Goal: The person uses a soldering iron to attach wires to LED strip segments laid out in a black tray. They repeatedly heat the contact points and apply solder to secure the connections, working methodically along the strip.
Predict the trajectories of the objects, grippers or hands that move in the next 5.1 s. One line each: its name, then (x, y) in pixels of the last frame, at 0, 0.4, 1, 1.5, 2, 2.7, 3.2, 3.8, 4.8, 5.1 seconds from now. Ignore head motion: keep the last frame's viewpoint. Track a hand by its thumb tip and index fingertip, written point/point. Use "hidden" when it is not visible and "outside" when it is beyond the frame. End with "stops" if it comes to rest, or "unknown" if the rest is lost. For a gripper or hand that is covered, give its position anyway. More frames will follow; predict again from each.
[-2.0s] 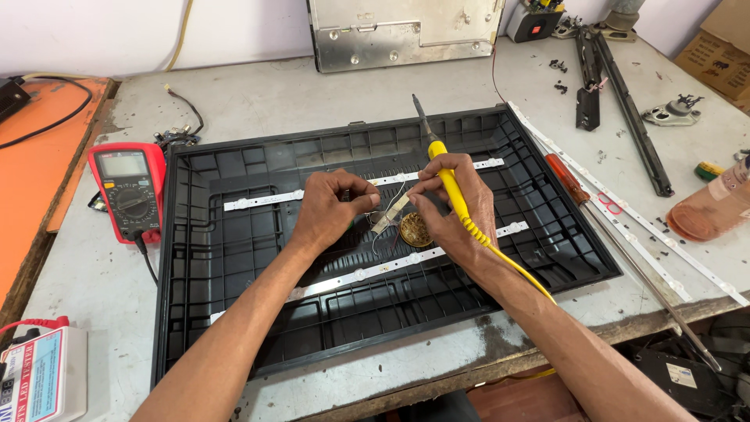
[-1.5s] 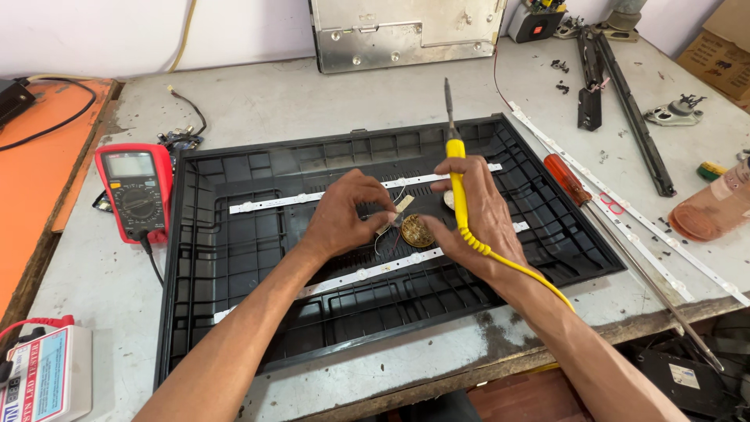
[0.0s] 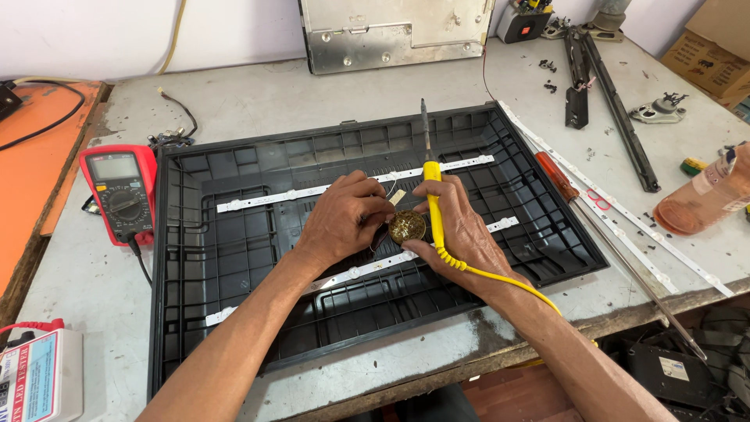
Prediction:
yellow soldering iron: (434, 188) (436, 189) (496, 200) (487, 203) (484, 202) stops
left hand: (386, 221)/(391, 214) (384, 210)/(384, 206) (372, 198)/(374, 196) stops
right hand: (405, 245)/(419, 192) (406, 239)/(424, 191) (521, 182)/(484, 191) (510, 182)/(475, 194) stops

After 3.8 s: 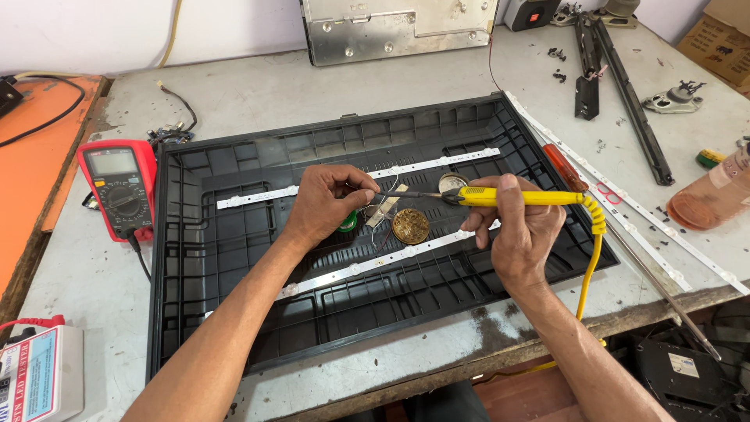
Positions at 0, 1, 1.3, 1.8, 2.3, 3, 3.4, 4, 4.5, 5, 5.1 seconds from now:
yellow soldering iron: (486, 197) (488, 197) (486, 197) (486, 199) (487, 199) (486, 200) (484, 166) (403, 169) (411, 171) (462, 171) (465, 193)
right hand: (511, 175)/(474, 189) (511, 176)/(476, 189) (511, 176)/(475, 190) (510, 178)/(475, 190) (510, 178)/(476, 190) (512, 181)/(476, 190) (478, 167)/(466, 147) (385, 205)/(387, 173) (392, 193)/(398, 174) (449, 167)/(445, 137) (461, 185)/(453, 159)

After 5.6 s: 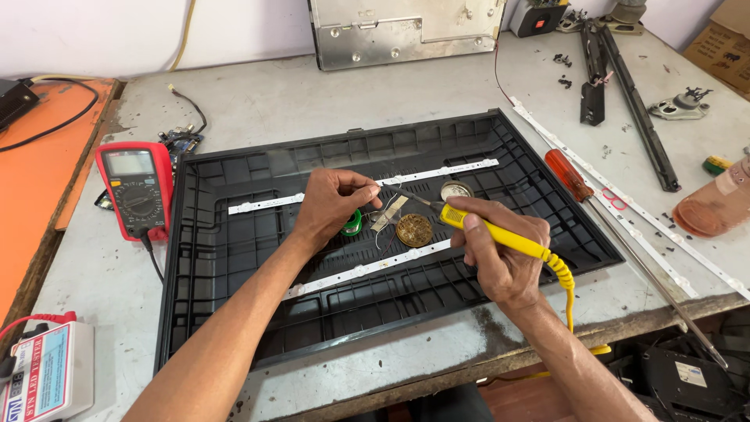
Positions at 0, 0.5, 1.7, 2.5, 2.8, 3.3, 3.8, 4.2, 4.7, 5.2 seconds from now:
right hand: (473, 215)/(452, 200) (464, 212)/(445, 197) (462, 213)/(444, 200) (462, 214)/(446, 201) (464, 213)/(446, 201) (468, 212)/(448, 200) (475, 217)/(462, 201) (461, 228)/(451, 213) stops

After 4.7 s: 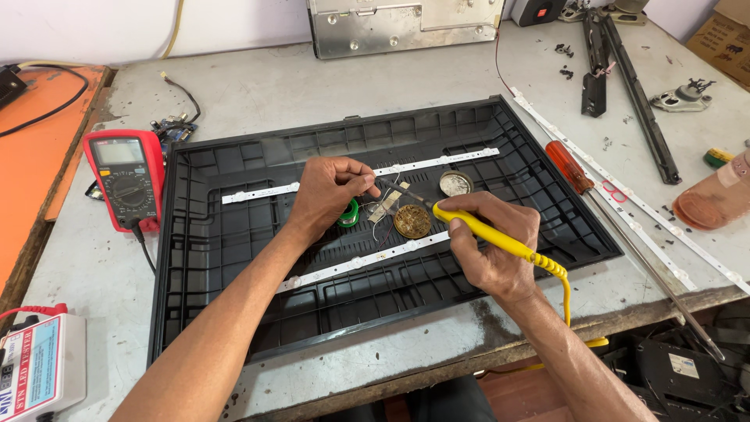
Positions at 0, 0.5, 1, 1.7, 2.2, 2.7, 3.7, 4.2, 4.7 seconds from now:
left hand: (372, 178)/(375, 180) (373, 178)/(375, 180) (372, 178)/(375, 180) (371, 175)/(374, 177) (364, 172)/(368, 172) (360, 170)/(364, 172) (360, 172)/(364, 173) (361, 170)/(362, 176) (358, 165)/(362, 171)
right hand: (460, 220)/(447, 205) (461, 221)/(448, 205) (461, 219)/(450, 204) (476, 205)/(460, 201) (475, 205)/(459, 201) (477, 203)/(459, 197) (460, 197)/(445, 197) (466, 197)/(450, 197) (470, 198)/(453, 199)

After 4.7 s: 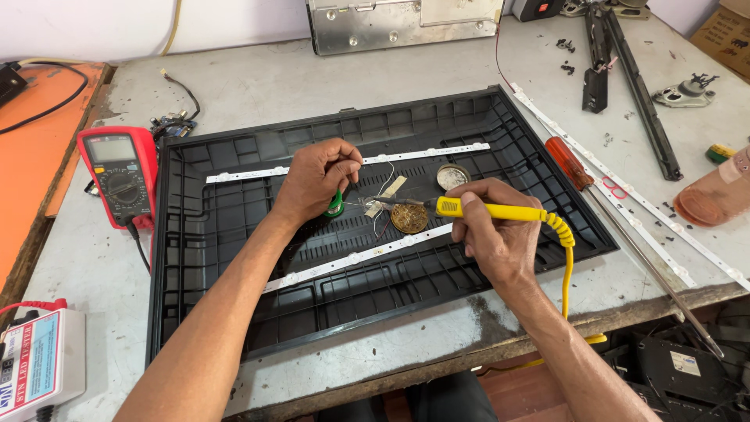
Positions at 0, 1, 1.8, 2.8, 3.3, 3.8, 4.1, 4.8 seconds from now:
yellow soldering iron: (463, 209) (458, 219) (456, 220) (461, 196) (456, 194) (457, 195) (455, 195) (470, 196)
right hand: (468, 195)/(451, 196) (463, 203)/(446, 207) (458, 205)/(443, 208) (470, 179)/(452, 183) (463, 179)/(446, 183) (464, 180)/(448, 183) (463, 179)/(446, 182) (479, 181)/(460, 185)

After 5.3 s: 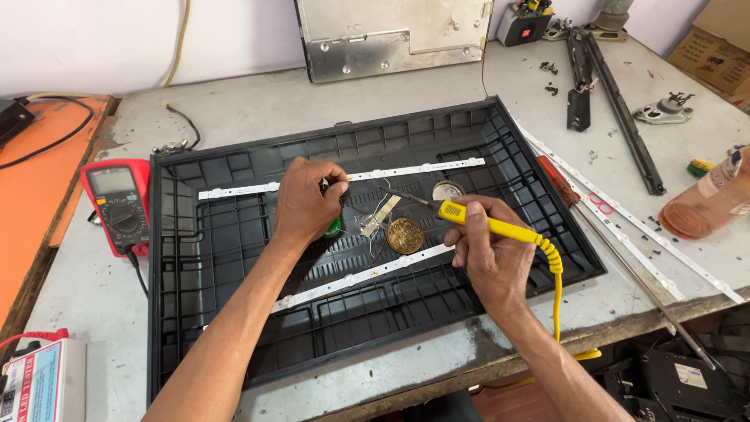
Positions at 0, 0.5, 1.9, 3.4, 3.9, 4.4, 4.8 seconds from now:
yellow soldering iron: (464, 217) (473, 211) (430, 173) (406, 163) (413, 153) (408, 156) (399, 146)
green solder wire spool: (333, 225) (334, 232) (335, 236) (348, 207) (348, 202) (344, 199) (343, 198)
left hand: (344, 186)/(343, 186) (347, 190)/(345, 191) (368, 193)/(369, 191) (376, 207)/(369, 204) (366, 202)/(361, 201) (361, 197)/(357, 196) (361, 193)/(355, 191)
right hand: (474, 203)/(455, 206) (485, 198)/(465, 199) (400, 201)/(410, 163) (378, 191)/(387, 154) (391, 182)/(397, 145) (398, 184)/(392, 148) (389, 173)/(386, 139)

